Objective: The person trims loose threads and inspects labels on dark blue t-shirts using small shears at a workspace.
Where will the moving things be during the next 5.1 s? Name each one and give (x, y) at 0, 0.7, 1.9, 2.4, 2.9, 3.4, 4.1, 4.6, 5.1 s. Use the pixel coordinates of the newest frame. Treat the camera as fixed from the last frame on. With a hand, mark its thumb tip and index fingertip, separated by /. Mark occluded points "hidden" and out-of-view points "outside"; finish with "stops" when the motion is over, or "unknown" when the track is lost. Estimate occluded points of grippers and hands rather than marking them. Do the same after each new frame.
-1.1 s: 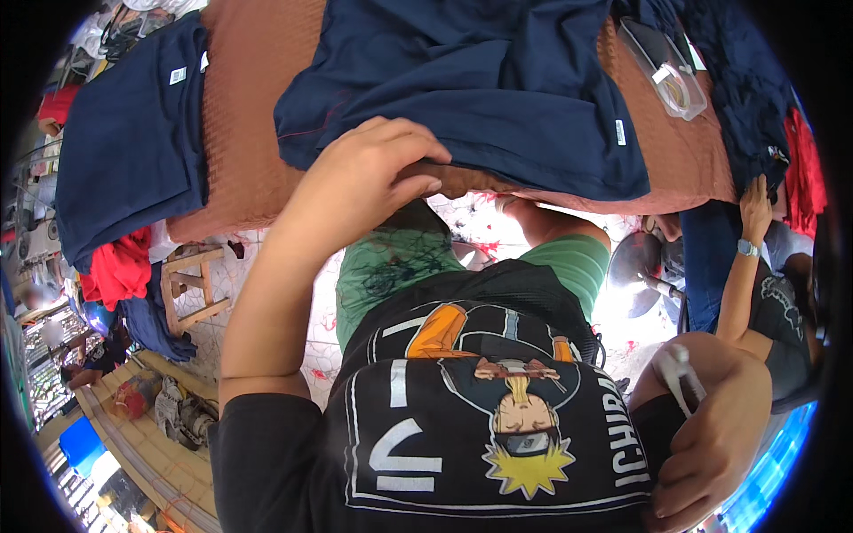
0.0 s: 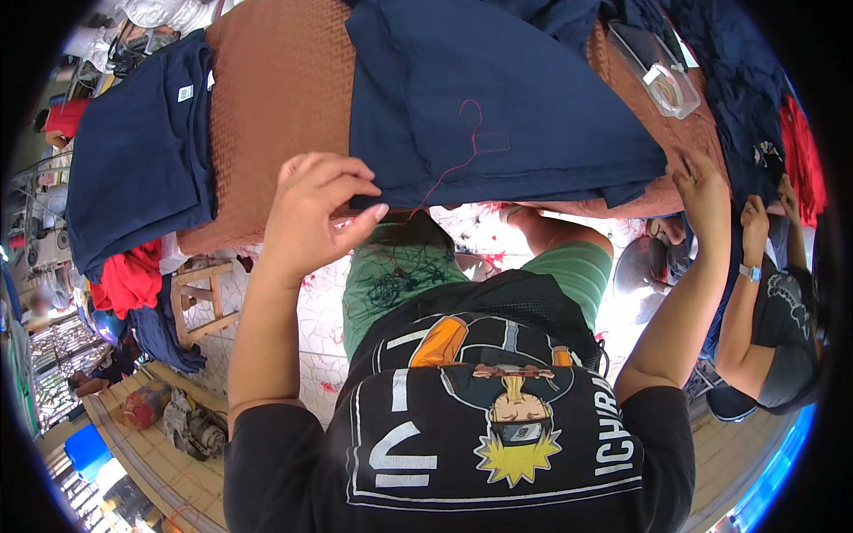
small thread shears with white loop: hidden (544, 145) (509, 165) (500, 151) (559, 128) (544, 192) (610, 108) (501, 155) (509, 151)
left hand: (360, 193)/(370, 185) (443, 142)/(446, 132) (451, 148)/(445, 152) (449, 149)/(445, 153) (382, 244)/(388, 202) (404, 187)/(403, 168) (362, 126)/(364, 109) (434, 146)/(433, 137) (453, 179)/(460, 160)
right hand: (678, 161)/(679, 141) (511, 139)/(516, 129) (497, 168)/(492, 150) (492, 155)/(488, 137) (541, 135)/(545, 109) (522, 200)/(521, 160) (587, 103)/(598, 89) (481, 162)/(485, 143) (489, 155)/(490, 141)

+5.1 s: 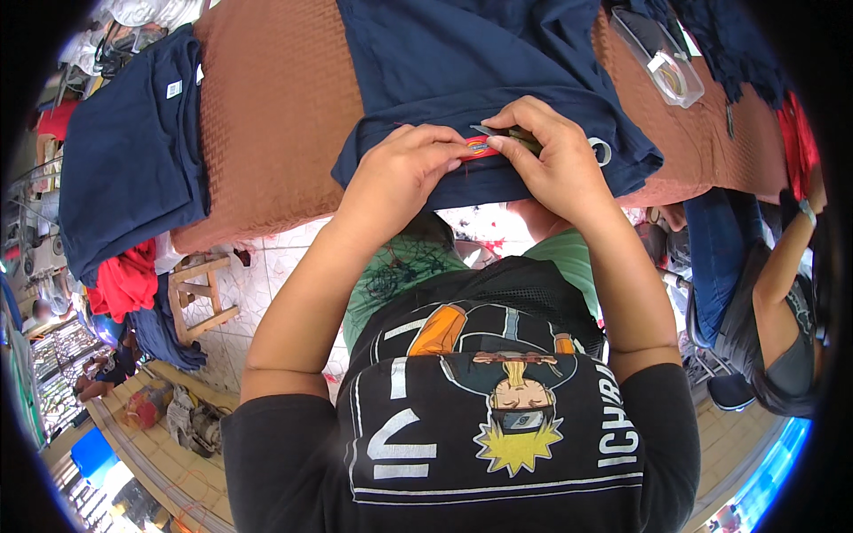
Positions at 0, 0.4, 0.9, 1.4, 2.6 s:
dark blue t-shirt with red label: (486, 83) (487, 81) (487, 79) (475, 81) outside
small thread shears with white loop: (513, 137) (510, 146) (505, 149) (594, 106) outside
left hand: (455, 166)/(462, 146) (453, 152)/(453, 140) (441, 196)/(439, 194) (442, 208)/(450, 174) (338, 103)/(311, 65)
right hand: (493, 142)/(494, 127) (490, 151)/(490, 136) (494, 153)/(493, 135) (567, 105)/(576, 80) outside

